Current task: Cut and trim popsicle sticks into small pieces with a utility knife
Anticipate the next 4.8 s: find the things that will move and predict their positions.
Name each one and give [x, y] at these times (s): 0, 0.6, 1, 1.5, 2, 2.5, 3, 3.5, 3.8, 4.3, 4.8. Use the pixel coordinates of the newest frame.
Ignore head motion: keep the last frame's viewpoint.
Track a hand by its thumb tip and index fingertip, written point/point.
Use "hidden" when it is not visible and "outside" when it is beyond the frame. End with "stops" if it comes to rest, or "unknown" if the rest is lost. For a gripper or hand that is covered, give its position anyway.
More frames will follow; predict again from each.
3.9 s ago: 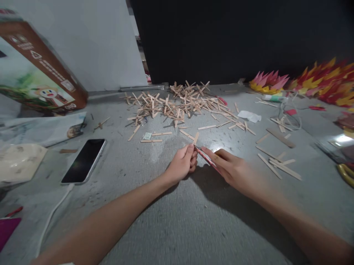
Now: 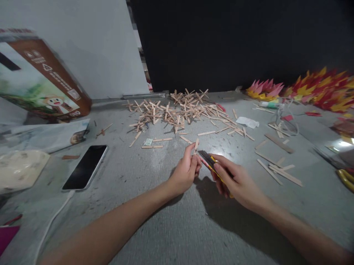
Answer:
yellow and black utility knife: [215, 167] [217, 161] [218, 161] [217, 162] [219, 164] [219, 166] [216, 170] [220, 176] [222, 177] [223, 177] [219, 177]
left hand: [199, 155]/[199, 146] [197, 153]/[195, 159] [198, 152]/[198, 161] [200, 153]/[195, 164] [199, 154]/[195, 165] [199, 155]/[199, 164] [199, 157]/[200, 165] [191, 168]/[198, 163] [188, 166]/[195, 163] [191, 162]/[194, 162] [192, 163]/[195, 163]
right hand: [214, 166]/[205, 158] [215, 164]/[208, 158] [216, 163]/[210, 158] [215, 164]/[208, 159] [217, 167]/[208, 154] [216, 167]/[208, 153] [214, 165]/[207, 154] [213, 163]/[207, 154] [214, 163]/[207, 155] [214, 165]/[213, 167] [211, 165]/[204, 157]

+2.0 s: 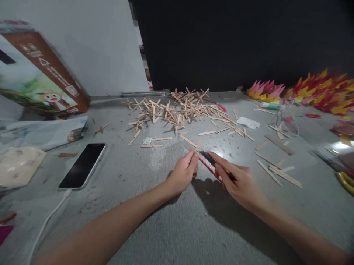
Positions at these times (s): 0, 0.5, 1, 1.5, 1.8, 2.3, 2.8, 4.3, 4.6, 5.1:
yellow and black utility knife: [219, 165] [219, 166] [216, 170] [220, 177] [222, 178] [224, 178] [220, 178] [217, 164] stops
thin red stick: [210, 169] [209, 168] [204, 163] [203, 161] [204, 162] stops
left hand: [200, 154]/[195, 165] [199, 155]/[199, 164] [199, 157]/[199, 165] [191, 167]/[198, 163] [188, 165]/[195, 163] [191, 162]/[193, 162] [192, 163]/[195, 163] [197, 152]/[196, 154] [198, 152]/[196, 157] [197, 152]/[195, 157]
right hand: [217, 168]/[208, 154] [217, 167]/[209, 153] [215, 165]/[207, 155] [213, 163]/[208, 154] [215, 163]/[207, 155] [215, 165]/[213, 168] [212, 165]/[205, 157] [212, 167]/[208, 151] stops

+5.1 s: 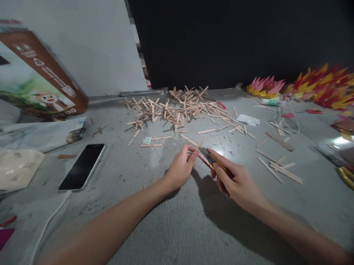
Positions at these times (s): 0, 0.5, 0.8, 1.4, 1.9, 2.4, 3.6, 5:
yellow and black utility knife: [217, 163] [215, 164] [212, 164] [214, 178] [219, 168] [217, 161] [218, 160] [224, 158]
wooden popsicle stick cross: [197, 147] [199, 150] [197, 151] [195, 150] [193, 143] [195, 143] [200, 147] [187, 142]
thin red stick: [206, 163] [206, 163] [203, 159] [204, 160] [204, 161] [205, 161] [207, 164] [214, 171]
right hand: [214, 166]/[207, 151] [215, 169]/[208, 151] [215, 172]/[206, 153] [208, 166]/[203, 153] [217, 161]/[209, 148] [212, 164]/[205, 153] [214, 163]/[207, 156] [216, 160]/[217, 155]

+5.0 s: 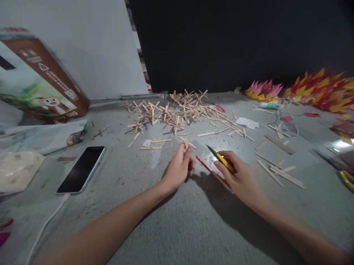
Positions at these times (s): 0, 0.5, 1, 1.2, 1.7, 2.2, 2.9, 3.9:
yellow and black utility knife: [223, 161] [215, 162] [214, 162] [214, 162] [213, 164] [212, 166] [211, 167] [210, 176]
wooden popsicle stick cross: [186, 145] [197, 150] [197, 149] [197, 150] [195, 153] [195, 155] [195, 156] [195, 147]
thin red stick: [213, 174] [211, 171] [211, 170] [211, 170] [205, 165] [203, 163] hidden hidden
left hand: [192, 148]/[192, 154] [198, 152]/[198, 163] [198, 155]/[201, 164] [198, 155]/[200, 164] [190, 164]/[193, 166] [189, 164]/[194, 166] [190, 164]/[193, 166] [194, 153]/[195, 165]
right hand: [215, 163]/[216, 158] [215, 167]/[208, 155] [216, 168]/[208, 154] [216, 168]/[209, 155] [213, 169]/[206, 157] [210, 168]/[204, 161] [209, 167]/[202, 166] [206, 167]/[204, 174]

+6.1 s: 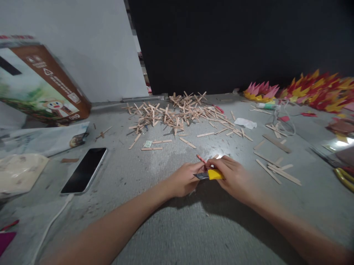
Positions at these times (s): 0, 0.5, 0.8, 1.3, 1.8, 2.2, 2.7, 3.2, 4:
yellow and black utility knife: [214, 174] [220, 168] [218, 163] [214, 161] [215, 161] [212, 163] [212, 166] [211, 172] [214, 162]
wooden popsicle stick cross: [209, 162] [191, 145] [191, 144] [193, 144] [196, 147] [196, 150] [197, 149] [195, 146] [194, 146]
left hand: [207, 178]/[210, 178] [192, 150]/[193, 160] [192, 150]/[193, 160] [192, 151]/[193, 160] [195, 154]/[197, 163] [193, 157]/[195, 163] [193, 159]/[194, 164] [195, 153]/[194, 165] [195, 152]/[196, 162]
right hand: [216, 171]/[206, 168] [212, 167]/[212, 167] [210, 163]/[212, 157] [214, 166]/[209, 159] [214, 166]/[209, 159] [214, 168]/[206, 152] [211, 169]/[204, 158] [209, 165]/[202, 157] [212, 166]/[206, 156]

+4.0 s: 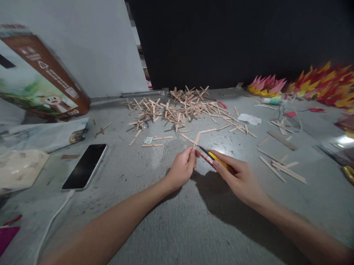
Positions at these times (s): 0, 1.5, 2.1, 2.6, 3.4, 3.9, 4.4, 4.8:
yellow and black utility knife: [217, 160] [210, 160] stops

